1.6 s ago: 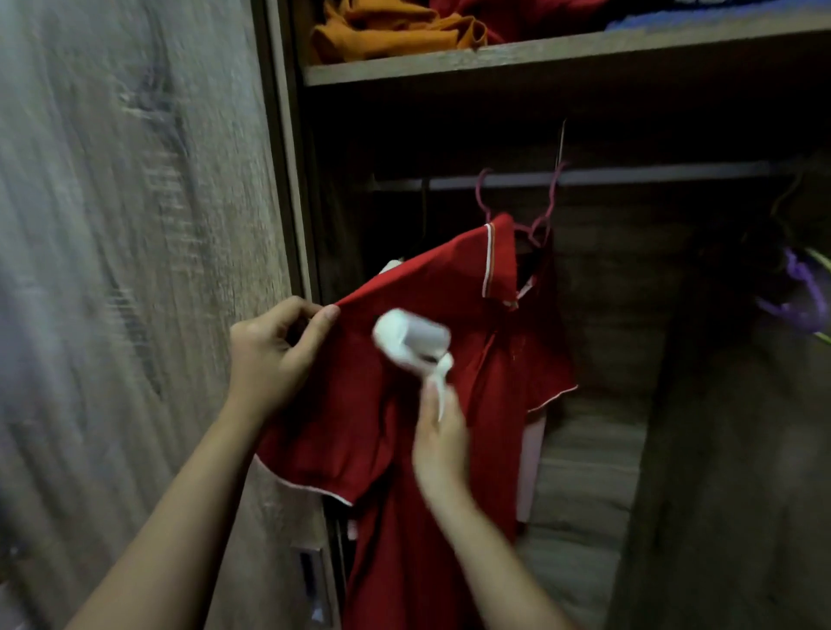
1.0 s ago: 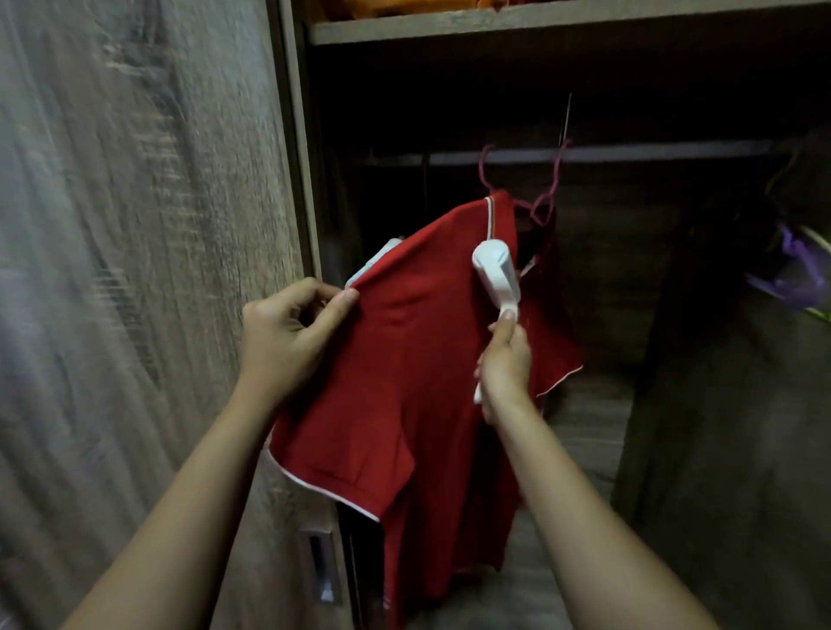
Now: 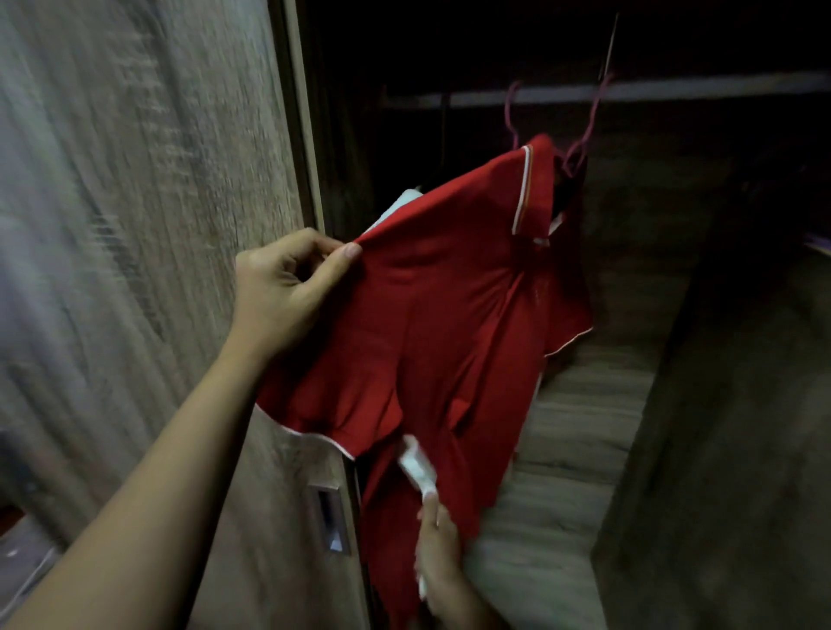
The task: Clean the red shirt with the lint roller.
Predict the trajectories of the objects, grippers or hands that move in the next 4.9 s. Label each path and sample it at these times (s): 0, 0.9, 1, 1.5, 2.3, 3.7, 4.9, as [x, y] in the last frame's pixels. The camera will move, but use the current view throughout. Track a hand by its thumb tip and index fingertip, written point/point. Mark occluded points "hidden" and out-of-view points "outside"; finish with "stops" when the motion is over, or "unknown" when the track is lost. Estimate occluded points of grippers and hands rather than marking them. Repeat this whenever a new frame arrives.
white lint roller: [418, 469] [459, 388] [463, 318] [416, 509] [443, 426] [555, 286] [546, 418]
red polo shirt with white trim: [441, 331] [464, 319] [458, 338] [457, 318] [461, 329] [457, 337] [455, 332]
right hand: [441, 466]/[433, 479] [476, 396]/[467, 408] [484, 344]/[471, 361] [425, 499]/[429, 514] [460, 446]/[453, 460] [564, 298]/[546, 327] [553, 419]/[525, 458]

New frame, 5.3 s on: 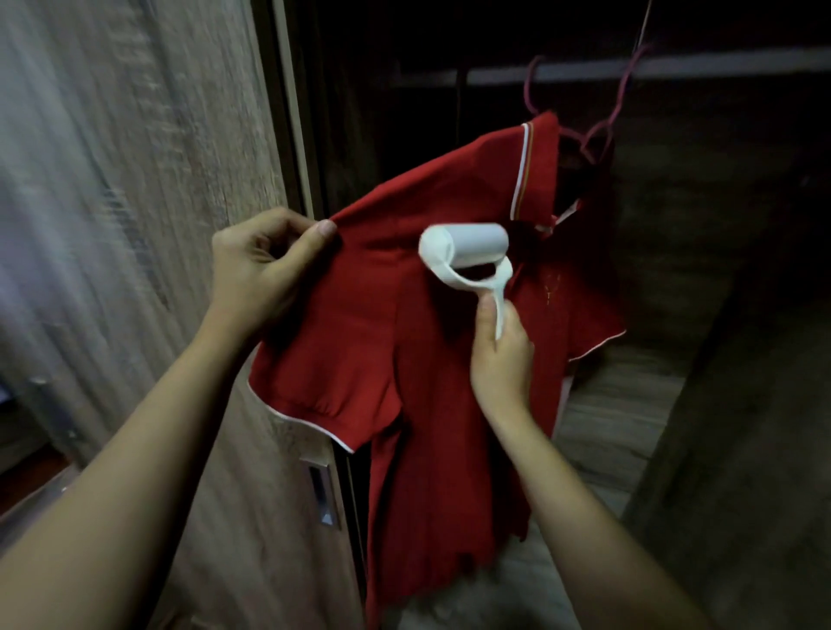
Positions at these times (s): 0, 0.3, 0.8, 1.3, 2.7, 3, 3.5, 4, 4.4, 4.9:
white lint roller: [469, 256] [411, 442] [463, 285] [456, 297] [485, 451] [548, 432] [728, 547] hidden hidden hidden
red polo shirt with white trim: [441, 331] [445, 324] [440, 338] [442, 347] [469, 318] [521, 348] [569, 373] [569, 373] hidden hidden
left hand: [328, 217]/[328, 233] [326, 214]/[325, 232] [328, 219]/[328, 234] [328, 219]/[328, 236] [339, 247]/[339, 263] [436, 371]/[432, 376] [598, 504]/[596, 457] outside unknown
right hand: [484, 300]/[474, 323] [423, 464]/[429, 466] [467, 337]/[465, 351] [473, 341]/[467, 358] [505, 468]/[516, 479] [565, 461]/[577, 470] [752, 614]/outside unknown

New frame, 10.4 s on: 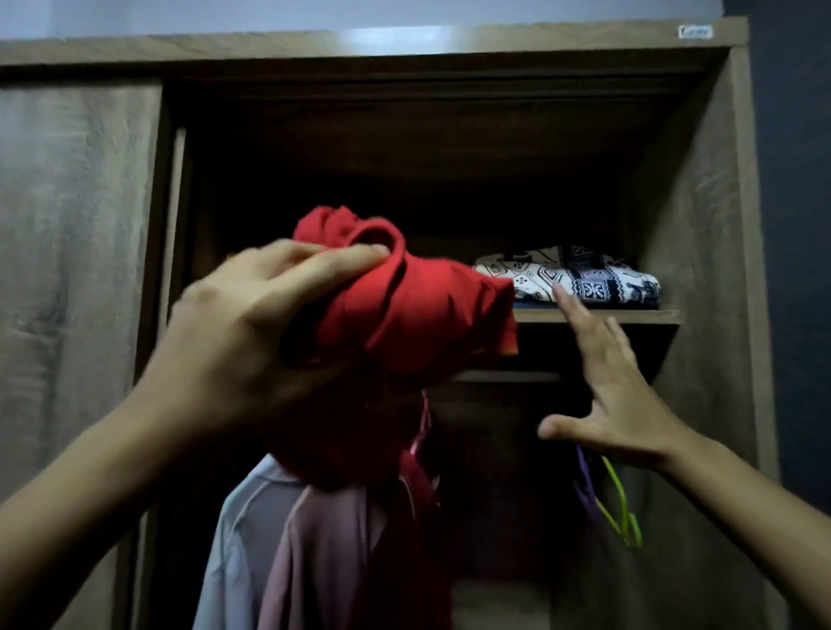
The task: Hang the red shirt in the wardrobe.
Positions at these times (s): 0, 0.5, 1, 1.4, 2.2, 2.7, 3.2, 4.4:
purple hanger: [586, 483] [586, 483] [586, 483] [586, 483] [586, 483] [586, 483] [586, 483] [550, 475]
right hand: [531, 433]/[550, 290] outside/[457, 604] outside outside outside outside [709, 598]/[660, 599] [674, 572]/[680, 551]

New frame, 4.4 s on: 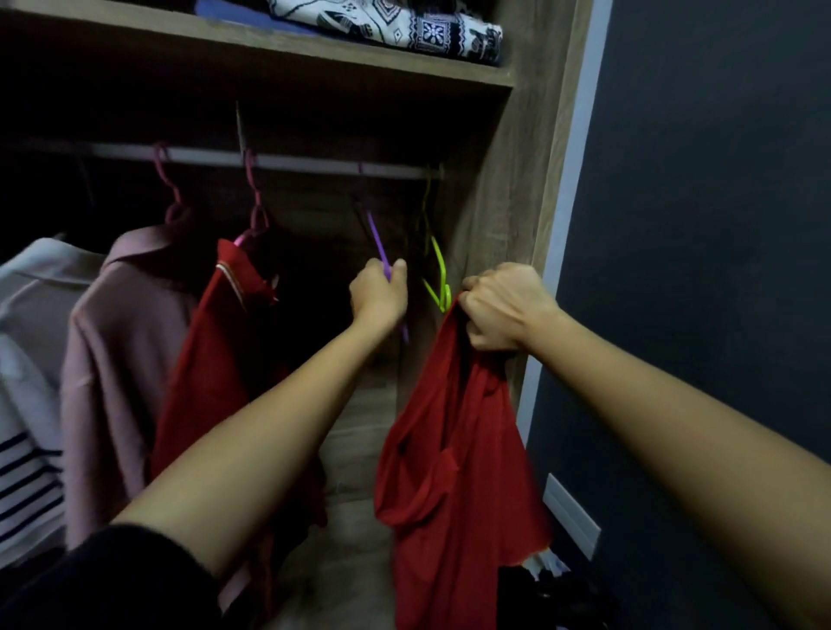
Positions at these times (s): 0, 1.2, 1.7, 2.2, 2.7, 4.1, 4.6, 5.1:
red polo shirt with yellow trim: [461, 481] outside outside outside outside outside outside [263, 529]
purple hanger: [383, 257] [191, 440] [134, 341] [261, 469] [270, 405] [191, 312] [221, 325] [324, 268]
left hand: [391, 266]/[387, 290] [41, 522]/[78, 511] outside/[231, 600] [105, 552]/[158, 468] [39, 434]/[52, 451] outside [20, 408]/outside [226, 302]/[217, 319]
right hand: [469, 319]/[478, 306] [258, 414]/[257, 371] [103, 330]/[218, 312] [269, 457]/[327, 438] [322, 392]/[354, 401] [357, 360]/[341, 354] [313, 346]/[320, 316] [309, 300]/[296, 311]

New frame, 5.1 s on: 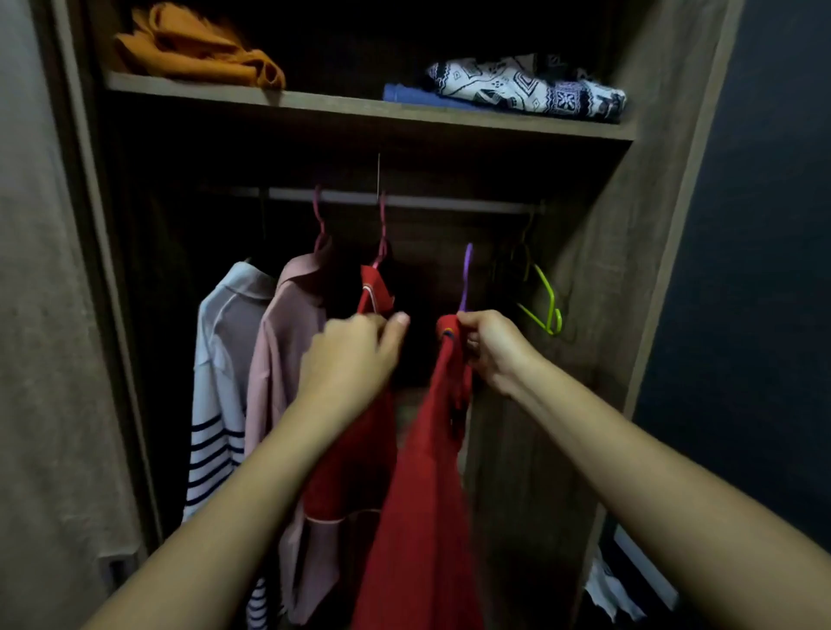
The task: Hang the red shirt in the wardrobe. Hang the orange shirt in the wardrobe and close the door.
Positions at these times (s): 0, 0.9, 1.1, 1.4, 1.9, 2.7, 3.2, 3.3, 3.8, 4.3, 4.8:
red polo shirt with white trim: [357, 448] [361, 375] [356, 390] [365, 391] [378, 274] stops
red polo shirt with yellow trim: [422, 507] [430, 387] [434, 396] [460, 391] [438, 379] stops
purple hanger: [465, 292] [443, 235] [446, 234] [447, 234] hidden hidden hidden hidden hidden [418, 230] [418, 230]
orange shirt: [195, 55] [195, 55] [195, 55] [195, 55] [195, 55] [281, 67] [289, 43] [296, 23] [232, 178] [311, 497] outside
left hand: [405, 318]/[386, 331] [362, 289]/[353, 274] [363, 289]/[353, 274] [369, 303]/[354, 276] [303, 81]/[286, 17] [317, 77]/[260, 22] [315, 73]/[292, 18] [326, 65]/outside [276, 199]/[251, 159] [233, 359]/[205, 364] [350, 447]/[316, 457]
right hand: [451, 319]/[446, 327] [430, 259]/[426, 256] [440, 264]/[437, 263] [448, 276]/[451, 262] [403, 154]/[420, 98] [385, 163]/[415, 100] [380, 160]/[401, 69] [387, 130]/[405, 52] [319, 255]/[306, 212] [358, 432]/[351, 450] [355, 474]/[345, 483]

